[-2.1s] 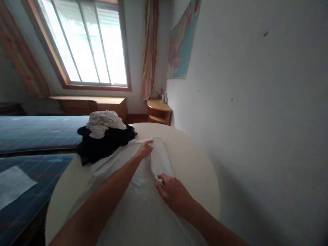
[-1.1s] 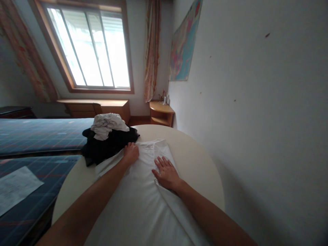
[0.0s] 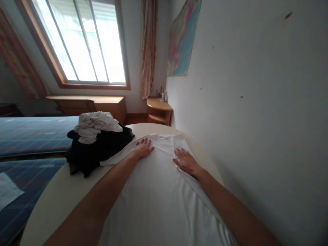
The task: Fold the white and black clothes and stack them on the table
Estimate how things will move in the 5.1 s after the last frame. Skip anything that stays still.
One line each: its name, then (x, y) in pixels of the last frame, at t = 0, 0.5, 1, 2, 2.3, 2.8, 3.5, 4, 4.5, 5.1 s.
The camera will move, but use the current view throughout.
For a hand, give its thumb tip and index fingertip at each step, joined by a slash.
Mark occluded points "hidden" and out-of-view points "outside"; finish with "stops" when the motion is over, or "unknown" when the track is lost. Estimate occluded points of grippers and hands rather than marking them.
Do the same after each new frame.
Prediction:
white T-shirt: (155, 178) (157, 171) (157, 172) (160, 170) (160, 174) (157, 168) (157, 167) (158, 171) (156, 176) (155, 176)
left hand: (154, 147)/(151, 141) (155, 146)/(154, 142) (155, 155)/(148, 147) (161, 156)/(160, 150) (162, 166)/(156, 155) (148, 157)/(143, 148) (148, 163)/(148, 152) outside/(180, 234) (170, 221)/(179, 200) (167, 186)/(174, 182)

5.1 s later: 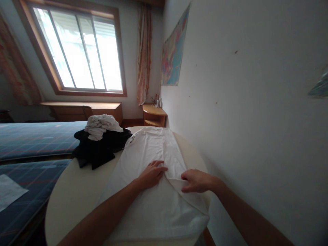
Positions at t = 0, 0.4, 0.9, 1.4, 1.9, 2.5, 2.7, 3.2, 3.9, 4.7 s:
white T-shirt: (153, 165) (153, 165) (153, 165) (153, 165) (153, 166) (154, 166) (154, 168) (155, 172) (158, 175) (154, 172)
left hand: (163, 173)/(169, 170) (168, 185)/(172, 186) (201, 215)/(198, 202) (189, 211)/(194, 210) (196, 234)/(204, 226) (176, 223)/(187, 202) (180, 242)/(192, 213) (169, 197)/(174, 180) (158, 169)/(159, 161) (125, 135)/(124, 137)
right hand: (183, 192)/(185, 188) (175, 185)/(175, 185) (177, 165)/(173, 163) (178, 165)/(174, 164) (178, 166)/(175, 165) (171, 169)/(168, 162) (170, 169)/(168, 165) (168, 166)/(168, 157) (169, 156)/(171, 150) (161, 154)/(167, 150)

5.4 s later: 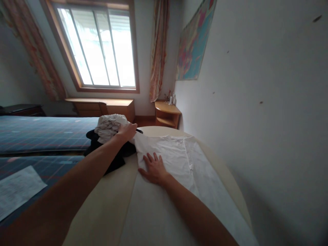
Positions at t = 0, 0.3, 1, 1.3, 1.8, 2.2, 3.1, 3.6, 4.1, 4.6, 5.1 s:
right hand: (138, 169)/(143, 156) (142, 166)/(145, 157) (144, 164)/(148, 155) (140, 168)/(143, 157) (144, 164)/(147, 157) (143, 164)/(147, 157) unknown

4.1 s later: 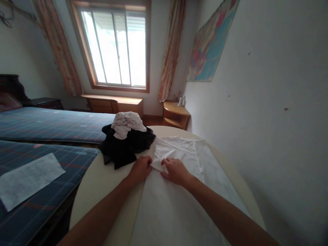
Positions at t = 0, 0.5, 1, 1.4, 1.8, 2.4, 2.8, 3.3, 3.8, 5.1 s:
left hand: (149, 166)/(152, 164) (154, 164)/(154, 167) (154, 168)/(155, 167) (153, 169)/(158, 160) (154, 169)/(158, 158) (154, 169)/(161, 161) (154, 169)/(160, 161) (154, 168)/(158, 160) (153, 165)/(156, 159) (150, 162)/(150, 164)
right hand: (163, 171)/(163, 165) (162, 151)/(162, 149) (156, 138)/(159, 140) (161, 138)/(163, 138) (173, 147)/(175, 148) (160, 147)/(158, 143) (156, 144)/(157, 138) (160, 142)/(156, 138) (168, 145)/(167, 142) (160, 140)/(157, 138)

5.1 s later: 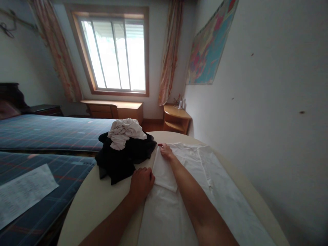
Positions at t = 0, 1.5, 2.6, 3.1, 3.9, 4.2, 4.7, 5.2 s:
white T-shirt: (181, 192) (188, 198) (206, 202) (205, 199) (203, 198) (196, 190) (187, 182) (189, 185)
left hand: (151, 174)/(151, 177) (159, 181)/(159, 180) (193, 203)/(198, 199) (191, 201)/(194, 195) (199, 213)/(193, 187) (187, 198)/(183, 177) (174, 184)/(174, 177) (163, 214)/(162, 199)
right hand: (161, 147)/(158, 146) (153, 163)/(161, 156) (186, 166)/(184, 162) (186, 164)/(184, 156) (197, 184)/(199, 171) (186, 177)/(192, 166) (181, 166)/(184, 158) (180, 166)/(176, 165)

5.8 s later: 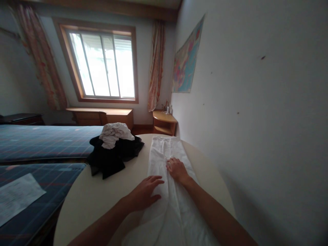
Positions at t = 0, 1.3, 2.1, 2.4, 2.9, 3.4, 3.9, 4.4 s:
left hand: (159, 197)/(164, 184) (160, 212)/(161, 201) (176, 232)/(177, 233) (177, 243)/(186, 222) outside/(184, 208) outside/(184, 211) (173, 225)/(183, 211) (171, 227)/(183, 203)
right hand: (167, 165)/(167, 161) (164, 176)/(164, 177) (166, 179)/(167, 181) (167, 179)/(167, 175) (172, 172)/(171, 174) (172, 173)/(169, 165) (170, 170)/(169, 168) (166, 158)/(166, 157)

